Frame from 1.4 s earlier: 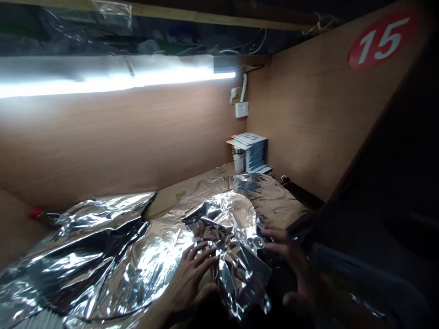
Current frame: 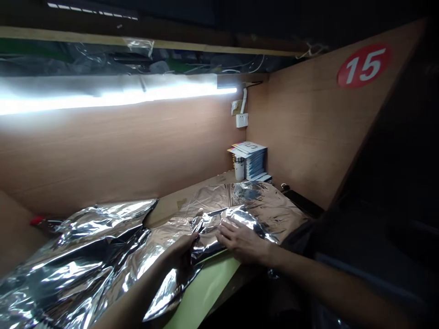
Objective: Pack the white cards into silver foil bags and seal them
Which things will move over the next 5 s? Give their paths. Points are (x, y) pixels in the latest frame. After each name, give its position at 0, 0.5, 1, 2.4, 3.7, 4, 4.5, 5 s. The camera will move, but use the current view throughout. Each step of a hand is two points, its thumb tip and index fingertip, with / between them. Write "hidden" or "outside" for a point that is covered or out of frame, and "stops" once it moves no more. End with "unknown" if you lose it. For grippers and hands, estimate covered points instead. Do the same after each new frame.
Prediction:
silver foil balloon: (223, 234) (223, 237) (221, 227) (233, 261) hidden outside (222, 282) (242, 322)
white card sleeve with rainbow stripe: hidden hidden hidden hidden outside outside (193, 276) (208, 268)
left hand: (206, 227)/(201, 241) (198, 269)/(209, 257) (207, 223)/(206, 219) (224, 254)/(226, 244) outside outside (175, 299)/(179, 289) (210, 298)/(204, 290)

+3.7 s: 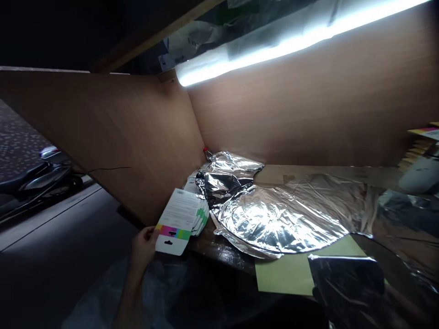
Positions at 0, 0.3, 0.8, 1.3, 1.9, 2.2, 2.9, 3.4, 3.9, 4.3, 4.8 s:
silver foil balloon: hidden (282, 278) (347, 287) outside outside (356, 302) hidden hidden hidden hidden hidden
white card sleeve with rainbow stripe: (176, 221) (239, 243) (298, 246) (325, 256) (307, 249) (311, 228) (321, 244) (313, 261) (310, 259) (312, 259) (312, 248)
left hand: (163, 230)/(158, 231) (217, 250)/(210, 243) (278, 249)/(280, 244) (325, 284)/(313, 269) (335, 289)/(345, 288) (297, 229)/(335, 229) (304, 226)/(307, 220) (341, 255)/(324, 224) (312, 263)/(310, 237) (306, 279)/(312, 267) (307, 271)/(302, 276)

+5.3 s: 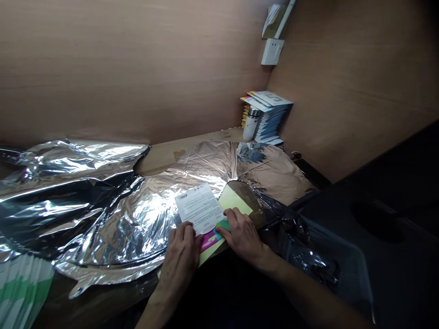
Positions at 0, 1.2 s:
white card sleeve with rainbow stripe: (203, 216) (151, 215)
left hand: (201, 236)/(200, 237) (159, 232)/(157, 214)
right hand: (219, 227)/(223, 219) (187, 269)/(178, 279)

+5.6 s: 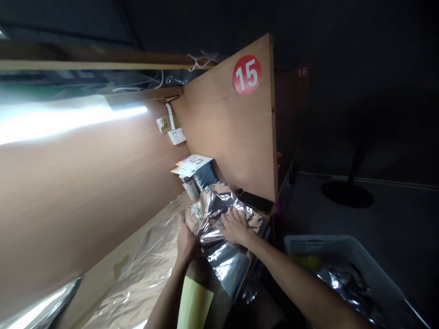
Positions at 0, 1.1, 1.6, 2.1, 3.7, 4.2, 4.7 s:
silver foil balloon: (216, 233) (171, 250) (157, 256) (143, 278) (150, 290) outside outside
left hand: (205, 227)/(194, 217) (166, 255)/(172, 244) (137, 269)/(142, 266) (141, 280)/(138, 274) (164, 273)/(155, 266) (92, 305)/(104, 291) unknown
right hand: (218, 226)/(223, 216) (150, 235)/(151, 220) (182, 208)/(185, 202) (150, 253)/(154, 237) (167, 251)/(169, 238) (135, 260)/(134, 259) outside

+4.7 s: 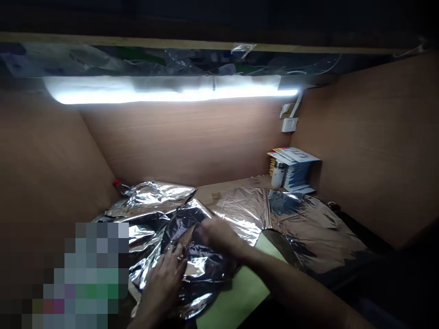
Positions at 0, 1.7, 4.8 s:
silver foil balloon: (192, 259) (176, 188) (284, 250)
right hand: (200, 242)/(205, 243) (201, 153)/(203, 159) unknown

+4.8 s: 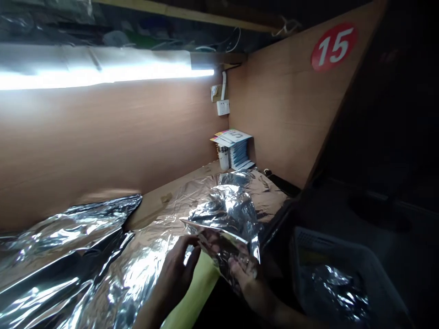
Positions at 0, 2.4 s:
silver foil balloon: (225, 230) (231, 203)
left hand: (204, 253)/(203, 235) (218, 212)/(217, 203)

